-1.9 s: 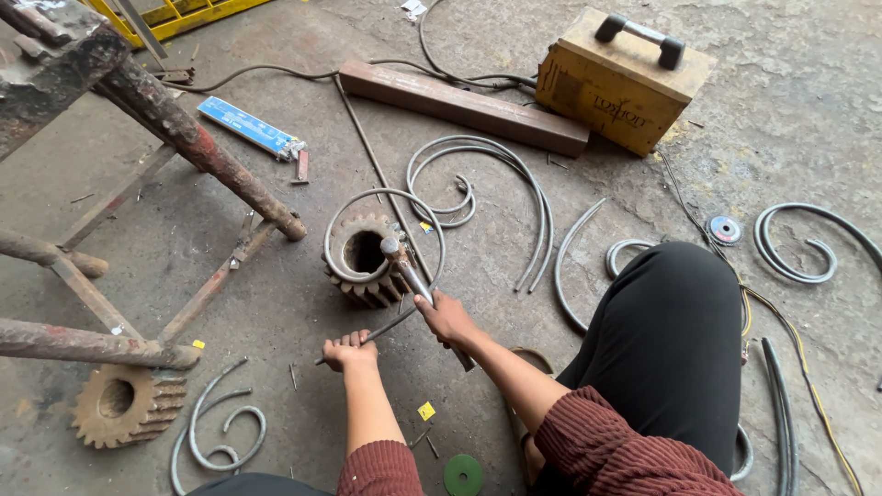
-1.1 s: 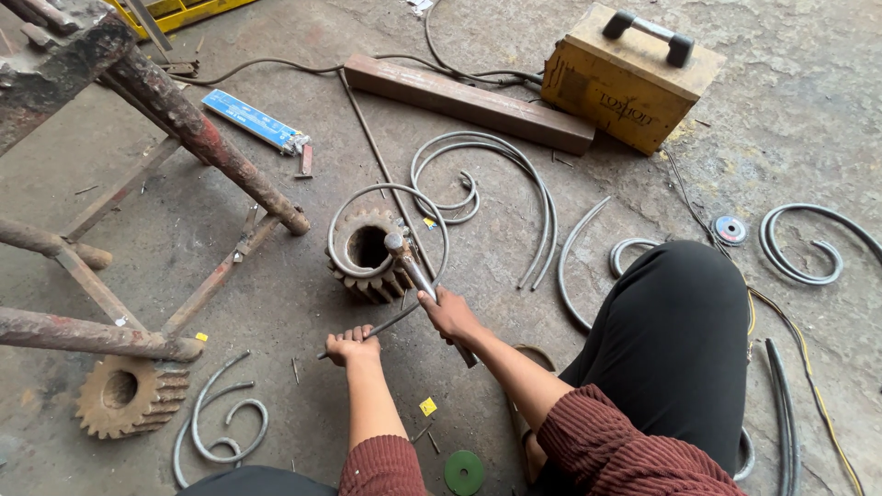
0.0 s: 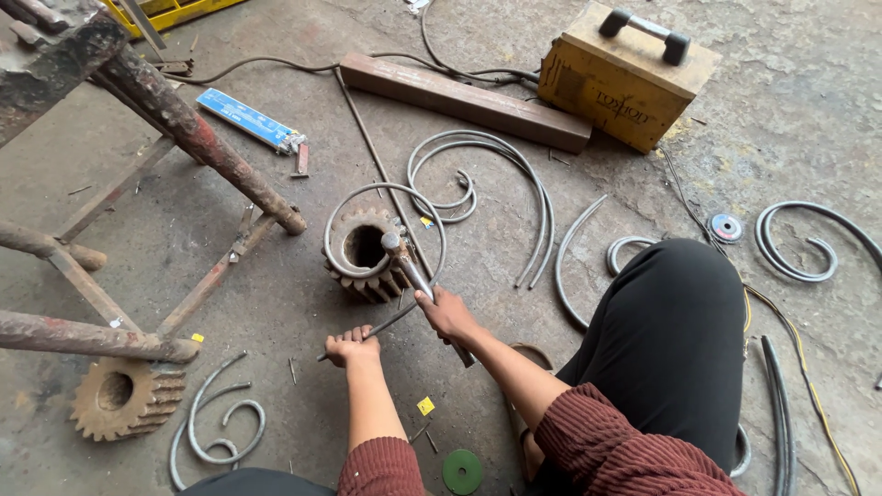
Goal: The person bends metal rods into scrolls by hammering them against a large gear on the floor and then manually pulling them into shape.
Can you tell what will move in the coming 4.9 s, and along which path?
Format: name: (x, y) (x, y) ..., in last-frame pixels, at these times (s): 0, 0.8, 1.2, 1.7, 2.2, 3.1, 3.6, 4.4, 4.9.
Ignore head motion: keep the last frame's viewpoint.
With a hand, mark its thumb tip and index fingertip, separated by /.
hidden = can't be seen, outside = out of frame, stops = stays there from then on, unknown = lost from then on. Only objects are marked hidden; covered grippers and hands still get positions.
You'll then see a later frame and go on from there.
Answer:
steel sledge hammer: (412, 270) (493, 143) (420, 229) (538, 218) (405, 151) (553, 187) (481, 171) (508, 159) (425, 175)
spiral bent metal rod: (429, 204) (435, 200) (438, 207) (437, 180) (430, 180) (436, 184) (440, 185) (435, 187) (431, 186)
left hand: (334, 338)/(342, 349) (338, 328)/(347, 338) (338, 331)/(351, 340) (342, 311)/(353, 321) (349, 314)/(356, 325) (359, 323)/(372, 325) (361, 321)/(375, 322) (353, 326)/(367, 325) (352, 327)/(364, 328)
right hand: (417, 292)/(431, 307) (504, 228)/(476, 217) (428, 256)/(442, 280) (466, 254)/(449, 243) (416, 239)/(423, 250) (448, 227)/(439, 214) (463, 249)/(449, 229) (486, 179)/(470, 181) (442, 241)/(454, 268)

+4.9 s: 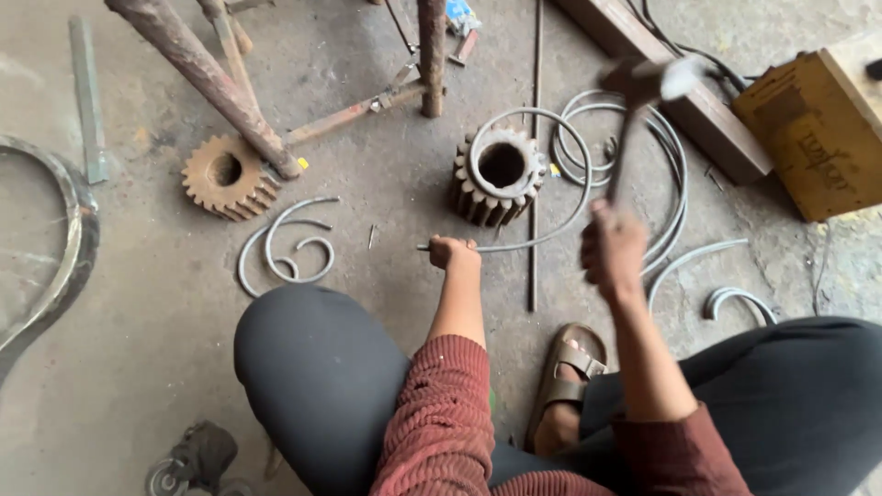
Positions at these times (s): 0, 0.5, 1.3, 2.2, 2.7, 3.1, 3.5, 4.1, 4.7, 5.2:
steel sledge hammer: (626, 131) (571, 206) (538, 215) (489, 320) (489, 315) (488, 316) (489, 316) (546, 272) (673, 212) (738, 184)
spiral bent metal rod: (584, 147) (585, 142) (588, 151) (573, 160) (598, 157) (561, 168) (573, 158) (571, 150) (582, 142) (585, 131)
left hand: (435, 238)/(445, 245) (432, 233)/(444, 237) (435, 231)/(444, 238) (409, 176)/(419, 195) (431, 188)/(442, 212) (415, 212)/(425, 232) (418, 220)/(423, 237) (417, 222)/(425, 237) (421, 205)/(425, 220) (423, 198)/(425, 213)
right hand: (599, 204)/(593, 236) (550, 217)/(553, 226) (525, 264)/(533, 283) (464, 328)/(472, 335) (466, 325)/(468, 331) (469, 328)/(471, 334) (469, 329)/(473, 337) (521, 309)/(525, 304) (606, 263)/(611, 292) (627, 147)/(618, 175)

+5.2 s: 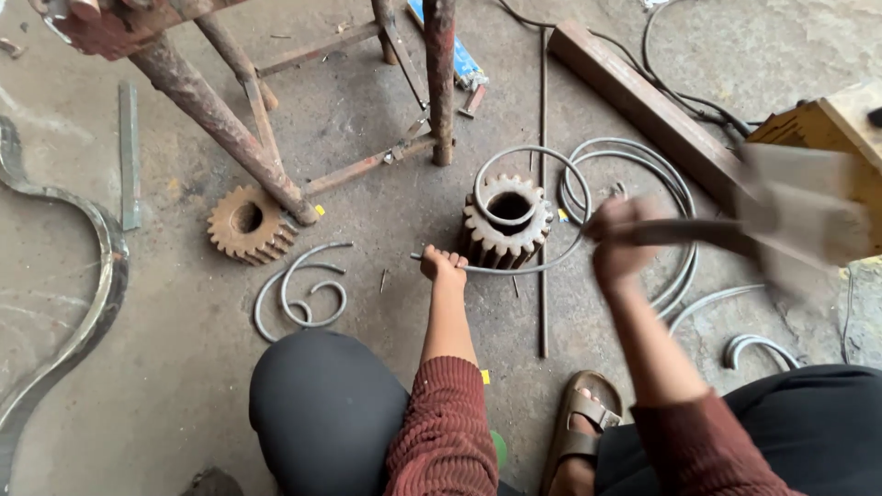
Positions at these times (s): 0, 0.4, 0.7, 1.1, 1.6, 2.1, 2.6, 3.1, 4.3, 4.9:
steel sledge hammer: (724, 234) (686, 174) (761, 211) (780, 239) (744, 240) (719, 223) (801, 241) (588, 192) (789, 256) (664, 249)
spiral bent metal rod: (584, 182) (615, 263) (591, 250) (594, 189) (568, 192) (576, 187) (579, 183) (621, 211) (575, 182) (584, 169)
left hand: (433, 247)/(435, 261) (452, 253)/(457, 262) (493, 223)/(492, 241) (431, 235)/(437, 251) (423, 257)/(429, 272) (434, 256)/(438, 269) (439, 260)/(443, 272) (445, 257)/(452, 269) (439, 261)/(447, 275) (445, 250)/(450, 264)
right hand: (617, 202)/(611, 227) (624, 236)/(632, 258) (653, 235)/(660, 259) (658, 238)/(671, 266) (637, 241)/(642, 265) (621, 240)/(628, 265) (666, 233)/(664, 259) (562, 252)/(571, 272) (668, 235)/(676, 260) (594, 238)/(582, 255)

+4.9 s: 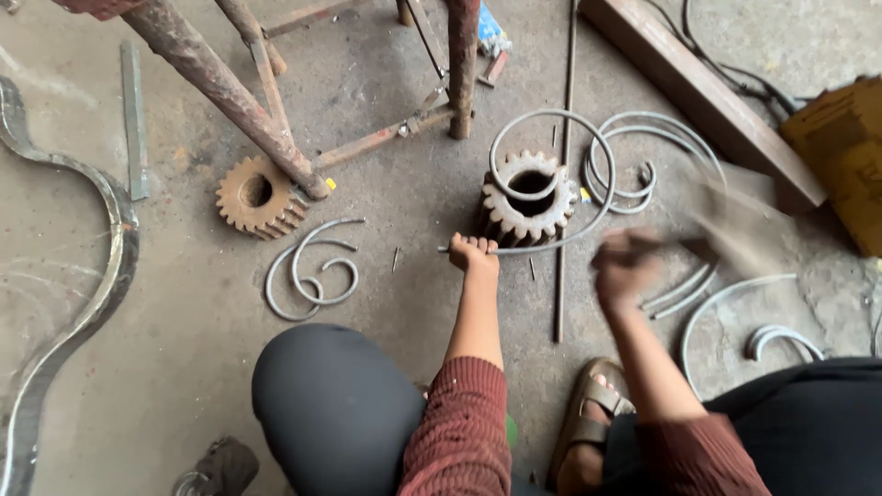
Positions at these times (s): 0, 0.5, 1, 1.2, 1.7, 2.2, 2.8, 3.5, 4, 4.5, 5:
steel sledge hammer: (696, 245) (771, 182) outside outside outside outside outside outside outside outside outside
spiral bent metal rod: (608, 152) (651, 204) (621, 276) (636, 280) (633, 287) (635, 281) (633, 274) (635, 276) (642, 287) (637, 281) (624, 284)
left hand: (459, 235)/(464, 249) (486, 234)/(492, 248) (603, 224)/(597, 208) (620, 242)/(620, 229) (620, 241)/(613, 231) (600, 231)/(596, 223) (586, 225)/(585, 218) (594, 226)/(591, 222) (617, 227)/(608, 226) (604, 225)/(597, 223) (583, 238)/(585, 265)
right hand: (619, 230)/(605, 248) (651, 218)/(658, 237) (789, 330)/(780, 356) (818, 343)/(804, 365) (801, 341)/(799, 363) (783, 337)/(784, 356) (775, 336)/(774, 355) (770, 336)/(769, 355) (769, 338)/(770, 357) (771, 340)/(774, 359) (764, 336)/(766, 354)

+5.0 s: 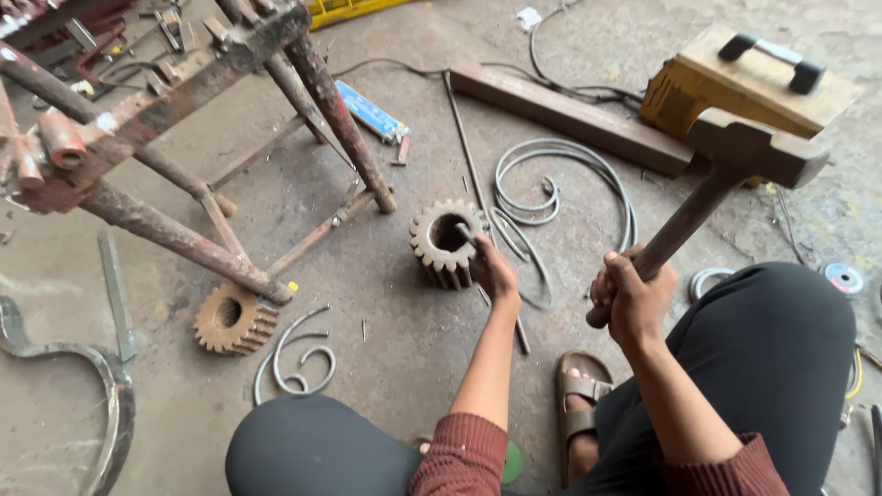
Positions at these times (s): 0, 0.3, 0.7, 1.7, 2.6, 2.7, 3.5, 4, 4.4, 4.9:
steel sledge hammer: (706, 200) (709, 197) (672, 195) (592, 200) (509, 182) (472, 158) (452, 172) (459, 240) (552, 145) (506, 153)
spiral bent metal rod: (535, 259) (564, 226) (475, 218) (506, 215) (518, 210) (515, 211) (502, 205) (500, 196) (509, 197) (505, 202)
left hand: (484, 233)/(501, 255) (461, 225)/(480, 252) (387, 319)/(399, 325) (382, 285)/(389, 299) (389, 302)/(413, 298) (375, 286)/(401, 289) (372, 289)/(396, 294) (372, 277)/(397, 284) (379, 279)/(402, 288) (376, 286)/(400, 295)
right hand: (612, 255)/(620, 268) (614, 253)/(621, 268) (596, 250)/(605, 263) (553, 273)/(561, 280) (522, 239)/(520, 267) (489, 217)/(497, 232) (481, 213)/(497, 227) (483, 261)/(502, 262) (506, 186)/(520, 165) (501, 213)/(512, 217)

